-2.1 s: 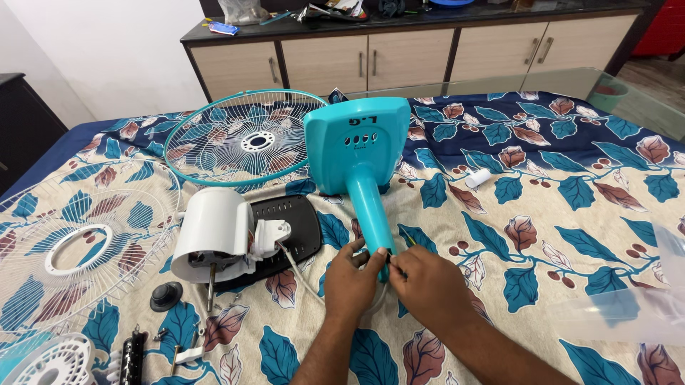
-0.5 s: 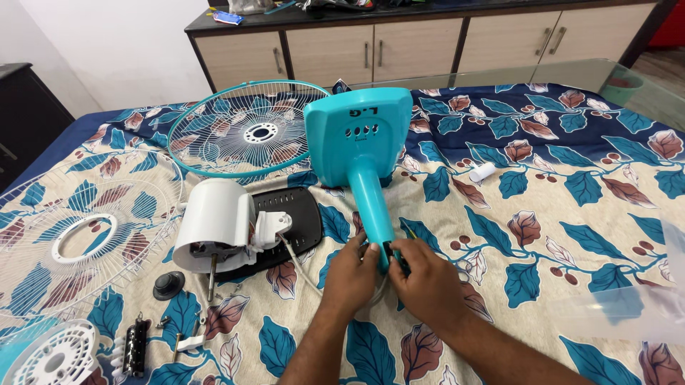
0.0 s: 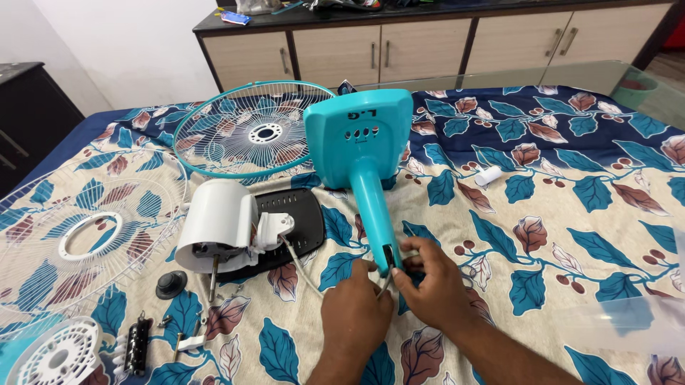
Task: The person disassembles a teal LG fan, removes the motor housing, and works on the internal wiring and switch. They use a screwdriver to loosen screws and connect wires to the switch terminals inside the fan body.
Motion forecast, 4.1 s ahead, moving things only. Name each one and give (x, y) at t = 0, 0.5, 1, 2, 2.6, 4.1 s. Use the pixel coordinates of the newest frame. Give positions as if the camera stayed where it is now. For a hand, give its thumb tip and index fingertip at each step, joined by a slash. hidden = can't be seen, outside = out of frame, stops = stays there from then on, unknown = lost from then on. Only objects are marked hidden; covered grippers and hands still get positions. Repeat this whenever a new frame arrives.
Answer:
teal fan base with stand: (363, 163) (359, 159) (358, 158) (360, 164) (369, 165) (477, 206)
grey motor cable: (308, 280) (306, 274) (307, 272) (301, 267) (352, 295) (290, 254)
left hand: (388, 294)/(374, 266) (384, 267)/(356, 244) (379, 257)/(351, 230) (365, 257)/(323, 238) (358, 310)/(338, 276) (355, 280)/(338, 265)
right hand: (397, 271)/(403, 242) (390, 283)/(389, 251) (383, 285)/(389, 244) (379, 295)/(385, 262) (392, 260)/(398, 252) (423, 230)/(412, 220)

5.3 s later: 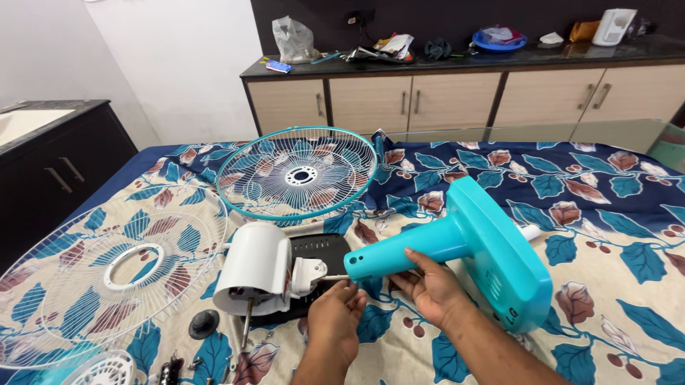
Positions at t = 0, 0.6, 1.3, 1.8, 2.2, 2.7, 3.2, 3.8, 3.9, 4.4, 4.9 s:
teal fan base with stand: (471, 248) (443, 245) (444, 243) (448, 246) (445, 239) (432, 233) (429, 237) (421, 241) (421, 241) (424, 242) (420, 248)
yellow screwdriver: (458, 322) (458, 322) (458, 322) (458, 322) (458, 322) (458, 322) (458, 322) (458, 322) (458, 322) (489, 346) (577, 279)
grey motor cable: (335, 278) hidden hidden hidden hidden hidden hidden hidden hidden hidden (481, 306)
left hand: (349, 288)/(350, 279) (284, 287)/(256, 252) (275, 287)/(239, 262) (276, 288)/(240, 262) (274, 291)/(239, 265) (279, 288)/(241, 264) (276, 286)/(238, 264) (286, 292)/(244, 275) (311, 295)/(286, 281) (506, 308)/(437, 255) (476, 318)/(425, 259)
right hand: (410, 252)/(405, 251) (383, 248)/(381, 245) (381, 242)/(379, 240) (380, 245)/(381, 243) (378, 236)/(379, 235) (366, 238)/(366, 237) (359, 254)/(359, 254) (473, 309)/(491, 307) (471, 315)/(494, 315) (489, 353)/(482, 326) (562, 278)/(560, 273)

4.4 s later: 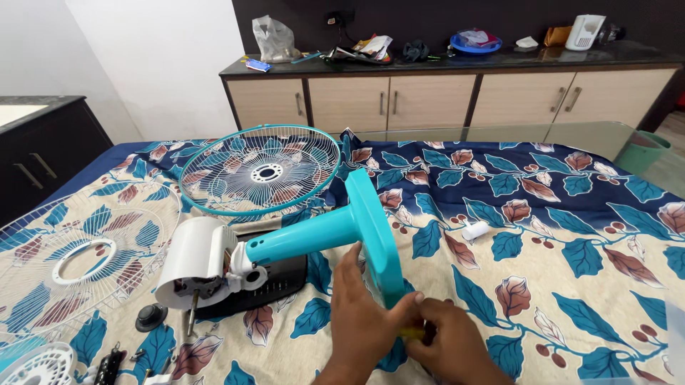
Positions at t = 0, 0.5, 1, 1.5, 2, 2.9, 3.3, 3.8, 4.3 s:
teal fan base with stand: (353, 233) (350, 239) (339, 271) (320, 297) (320, 298) (322, 299) (322, 299) (334, 292) (376, 292)
yellow screwdriver: (413, 333) (502, 269) (478, 281) (482, 296) stops
grey motor cable: hidden (346, 285) (346, 285) (346, 285) (327, 338) (335, 332) (353, 334) stops
left hand: (417, 294)/(356, 244) (390, 304)/(349, 248) (341, 352)/(317, 282) (287, 383)/(280, 307) outside/(282, 311) (274, 373)/(267, 381) (164, 306)/(141, 288) (166, 290)/(175, 282) (166, 291)/(180, 280)
right hand: (412, 339)/(409, 314) (488, 268)/(489, 264) (471, 297)/(480, 266) (396, 324)/(395, 290) (367, 363)/(377, 364) (341, 347)/(345, 347) (371, 274)/(399, 244) (376, 245)/(365, 254) (407, 262)/(401, 257)

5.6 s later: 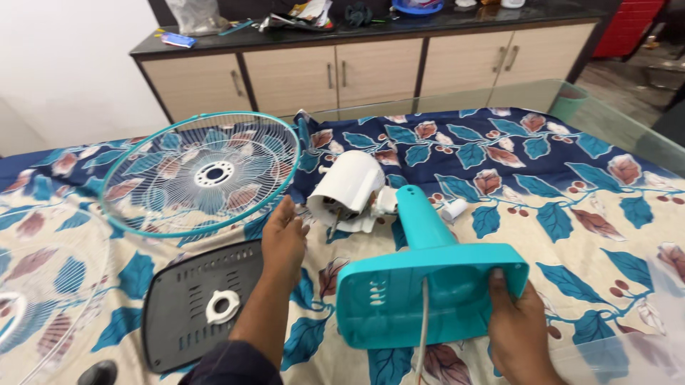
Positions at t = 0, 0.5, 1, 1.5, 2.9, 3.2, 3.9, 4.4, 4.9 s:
grey motor cable: (424, 326) (418, 306) (410, 314) (414, 315) (419, 321) (420, 323) stops
left hand: (298, 219)/(289, 199) (281, 362)/(286, 352) outside outside outside outside outside outside outside
right hand: (500, 275)/(489, 266) (419, 369)/(423, 360) (412, 377)/outside outside outside outside outside outside outside

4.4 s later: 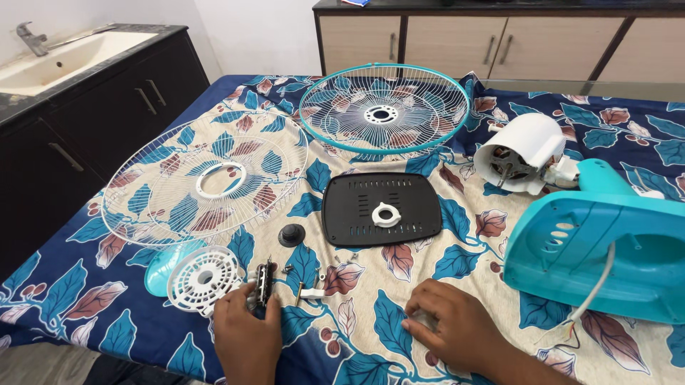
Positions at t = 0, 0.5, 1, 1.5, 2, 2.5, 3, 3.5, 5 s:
teal fan base with stand: (605, 248) (605, 248) (605, 248) (605, 248) (605, 248) (605, 248) (605, 248) (605, 248) (621, 248)
black switch with white buttons: (262, 284) (268, 284) (484, 313) (535, 317) (517, 318) (523, 324) (530, 321) (559, 253) (549, 262)
left hand: (272, 297)/(249, 286) (273, 296)/(261, 291) (481, 347)/(488, 338) (545, 335)/(536, 315) (510, 313)/(514, 292) (509, 316)/(512, 292) (518, 322)/(512, 302) (514, 297)/(477, 244) (544, 288)/(525, 243)
right hand: (407, 327)/(412, 312) (409, 322)/(412, 309) (494, 322)/(477, 307) (573, 335)/(561, 297) (569, 352)/(571, 312) (538, 371)/(542, 286) (531, 352)/(535, 296) (554, 273)/(567, 259) (555, 279)/(553, 269)

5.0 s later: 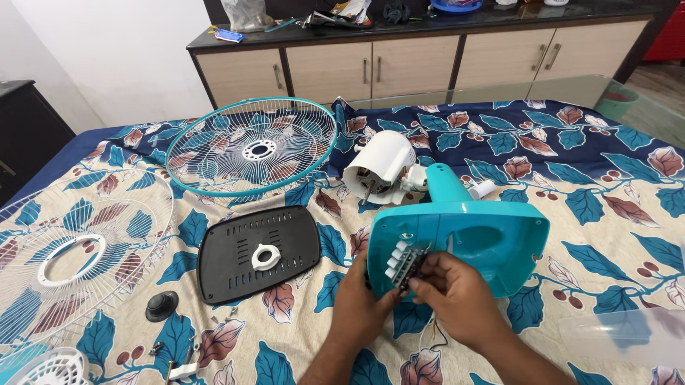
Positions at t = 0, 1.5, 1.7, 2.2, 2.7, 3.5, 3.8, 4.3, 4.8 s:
black switch with white buttons: (407, 265) (409, 268) (401, 265) (397, 262) (406, 272) (396, 295) (396, 295) (389, 279) (408, 267)
left hand: (405, 293)/(384, 254) (408, 288)/(380, 243) (401, 279)/(385, 252) (405, 277)/(387, 256) (399, 276)/(387, 256) (406, 306)/(392, 286) (408, 308)/(394, 287) (400, 290)/(383, 273) (387, 293)/(391, 272)
right hand: (413, 281)/(412, 271) (428, 279)/(413, 275) (418, 283)/(406, 265) (404, 274)/(410, 259) (406, 276)/(410, 259) (421, 277)/(414, 274) (422, 285)/(421, 273) (415, 284)/(409, 268) (415, 282)/(413, 272)

